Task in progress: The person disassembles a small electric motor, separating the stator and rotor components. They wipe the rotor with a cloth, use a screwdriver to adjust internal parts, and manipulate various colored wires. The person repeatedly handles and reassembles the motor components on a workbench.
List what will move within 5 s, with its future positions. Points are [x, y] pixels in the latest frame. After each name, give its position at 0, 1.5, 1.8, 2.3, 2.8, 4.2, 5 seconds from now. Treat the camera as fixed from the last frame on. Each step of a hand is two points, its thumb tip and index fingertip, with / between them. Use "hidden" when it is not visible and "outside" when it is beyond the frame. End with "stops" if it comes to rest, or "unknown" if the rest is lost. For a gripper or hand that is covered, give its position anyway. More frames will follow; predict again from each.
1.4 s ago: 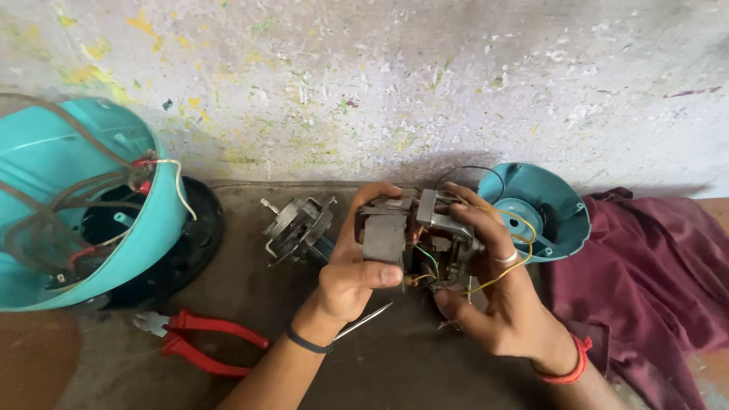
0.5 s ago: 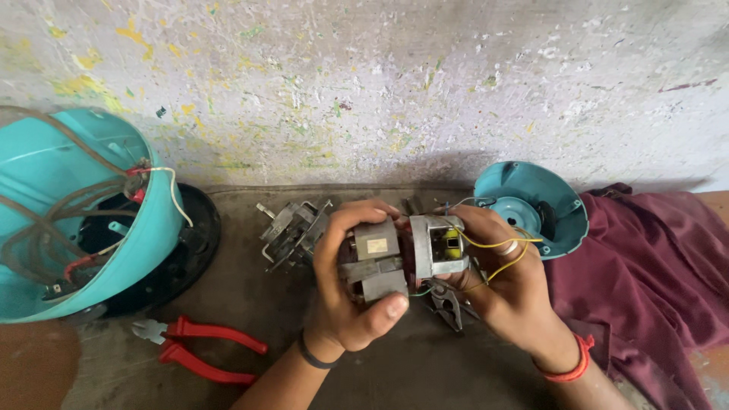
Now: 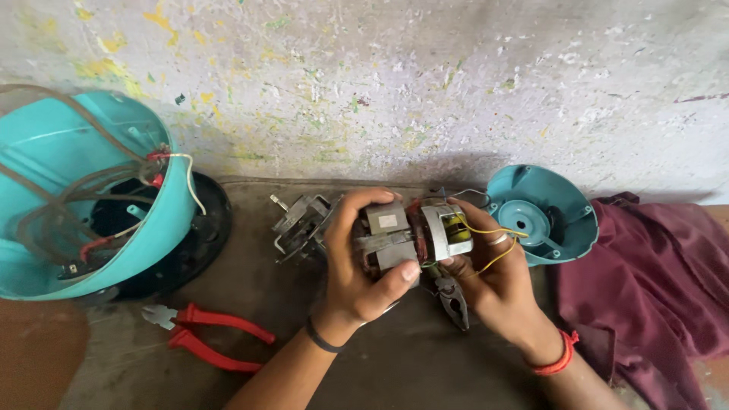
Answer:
grey motor stator with coloured wires: [387, 239] [397, 240] [396, 238] [382, 244] [392, 236] [340, 198] [346, 206]
metal motor end bracket with brush holders: [447, 231] [450, 227] [442, 230] [440, 226] [444, 228] [418, 292] [418, 292]
maroon cloth: [645, 290] [645, 290] [645, 290] [645, 290] [645, 290] [645, 290] [685, 289]
left hand: [412, 263]/[387, 203] [419, 264]/[391, 199] [420, 263]/[393, 203] [379, 217]/[390, 203] [385, 204]/[416, 213] [291, 178]/[346, 163] [292, 176]/[362, 176]
right hand: [441, 259]/[449, 202] [447, 256]/[456, 201] [444, 257]/[450, 203] [447, 250]/[450, 213] [456, 238]/[454, 214] [461, 262]/[451, 253] [685, 300]/[690, 301]

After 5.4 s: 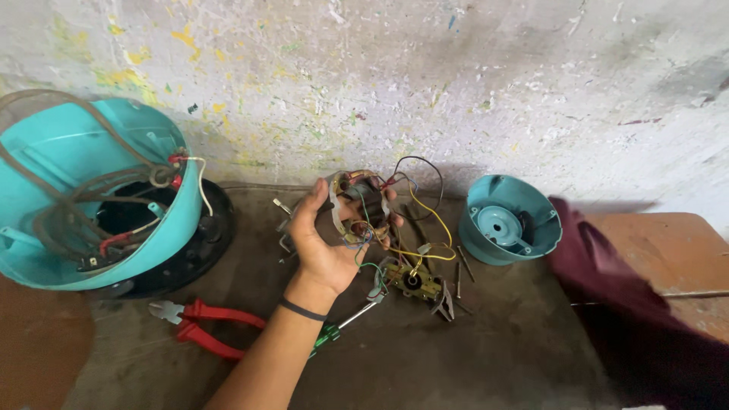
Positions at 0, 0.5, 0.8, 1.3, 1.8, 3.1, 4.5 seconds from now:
grey motor stator with coloured wires: [359, 206] [364, 211] [362, 211] [372, 224] [402, 232] [508, 195] [391, 242]
metal motor end bracket with brush holders: [415, 284] [415, 284] [415, 284] [415, 284] [415, 284] [430, 277] [368, 309]
maroon cloth: [644, 319] [619, 316] [609, 307] [613, 322] stops
left hand: [316, 180]/[368, 180] [335, 191]/[375, 181] [340, 190]/[376, 181] [372, 209]/[379, 193] [415, 223]/[385, 206] [425, 314]/[425, 240] [386, 146]/[382, 123]
right hand: [638, 301]/[645, 300] [566, 295]/[572, 282] [568, 292]/[572, 313] [516, 217]/[526, 207] [409, 257]/[409, 204] [476, 220]/[509, 179] [377, 278]/[395, 216]

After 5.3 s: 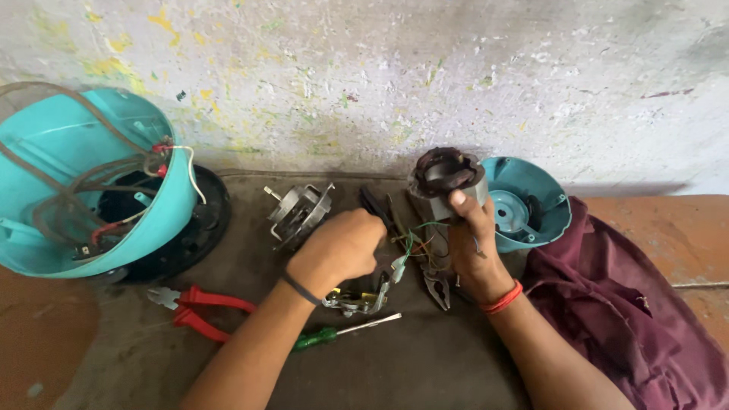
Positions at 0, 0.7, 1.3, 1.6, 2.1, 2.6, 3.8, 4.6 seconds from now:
grey motor stator with coloured wires: [448, 184] [428, 198] [379, 239] [373, 250] stops
long thin metal bolt: [461, 268] [461, 268] [461, 268] [461, 268] hidden hidden [420, 195] [414, 198]
left hand: [364, 254]/[368, 246] [351, 163]/[356, 158] [367, 169]/[370, 164] [367, 163]/[364, 160] [361, 162]/[343, 157] [363, 169]/[360, 139] [395, 186]/[394, 167] [388, 181]/[386, 155]
right hand: [459, 198]/[447, 169] [421, 210]/[425, 178] [367, 280]/[395, 236] [465, 243]/[461, 238] [463, 262]/[458, 249] [460, 236]/[464, 217] [438, 214]/[462, 211] [434, 210]/[450, 213]

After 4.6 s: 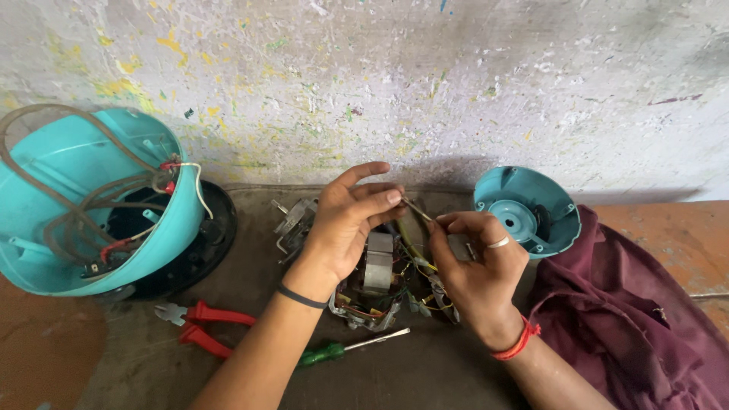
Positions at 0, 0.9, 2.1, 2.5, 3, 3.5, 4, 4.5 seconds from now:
maroon cloth: [627, 313] [627, 313] [678, 312] [466, 283] [468, 215] [468, 223] [452, 212] [429, 248]
long thin metal bolt: [417, 211] [444, 200] [464, 262] stops
left hand: [390, 194]/[388, 168] [412, 224]/[426, 184] [309, 154]/[413, 146] [342, 175]/[386, 183] [328, 175]/[434, 171] [291, 89]/[440, 58] [281, 74]/[445, 47] [454, 219]/[492, 98]
right hand: [436, 222]/[453, 225] [439, 215]/[443, 201] [512, 268]/[535, 202] [385, 209]/[405, 196] [520, 104]/[504, 104] [450, 90]/[460, 47] [481, 111]/[459, 100] [425, 128]/[412, 130]

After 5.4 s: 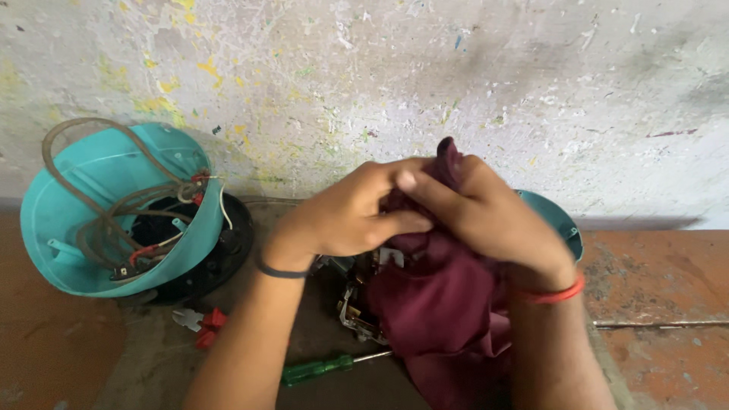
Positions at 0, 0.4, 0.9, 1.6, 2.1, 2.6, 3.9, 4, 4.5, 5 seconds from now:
maroon cloth: [439, 290] [410, 233] [607, 290] [653, 336] [597, 324] stops
green-handled screwdriver: [344, 361] [344, 361] [344, 361] [344, 361] [328, 360] [412, 275] [451, 219] [456, 227] [449, 231] [449, 235]
left hand: [415, 221]/[442, 176] [389, 154]/[434, 137] [519, 246]/[541, 217] [264, 75]/[287, 63] [291, 108]/[304, 93] [347, 149]/[354, 127] [383, 284]/[394, 251] stops
right hand: [420, 163]/[404, 185] [342, 206]/[383, 140] [561, 98]/[540, 81] [554, 321]/[554, 317] [367, 377]/[345, 349] [415, 302]/[413, 297] [421, 259]/[434, 235] [420, 261]/[433, 241] [415, 268]/[427, 247] [415, 271]/[426, 252]

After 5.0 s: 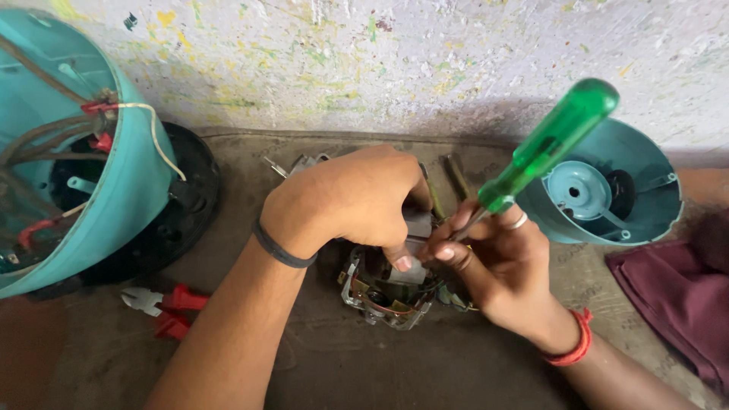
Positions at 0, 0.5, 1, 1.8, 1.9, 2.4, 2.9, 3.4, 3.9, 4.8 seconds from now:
grey motor stator with coloured wires: [410, 247] [408, 247] [406, 248] [408, 248] [408, 247] [407, 249] [405, 247] [405, 246] [408, 251] [425, 264]
green-handled screwdriver: [499, 194] [504, 197] [501, 217] [631, 224] [598, 221] [516, 208] [488, 231] [482, 238] [714, 175] [582, 138]
left hand: [394, 265]/[409, 218] [394, 266]/[410, 214] [395, 268]/[412, 213] [394, 264]/[414, 207] [392, 263]/[410, 206] [392, 265]/[411, 210] [392, 267]/[414, 210] [391, 267]/[412, 209] [407, 261]/[424, 211] [435, 292]/[454, 199]
right hand: [445, 246]/[463, 220] [442, 245]/[457, 225] [441, 247]/[453, 237] [517, 215]/[537, 200] [502, 218]/[513, 198] [435, 244]/[450, 222] [429, 264]/[443, 255] [427, 263]/[438, 257] [536, 195]/[555, 180] [502, 171]/[504, 189]

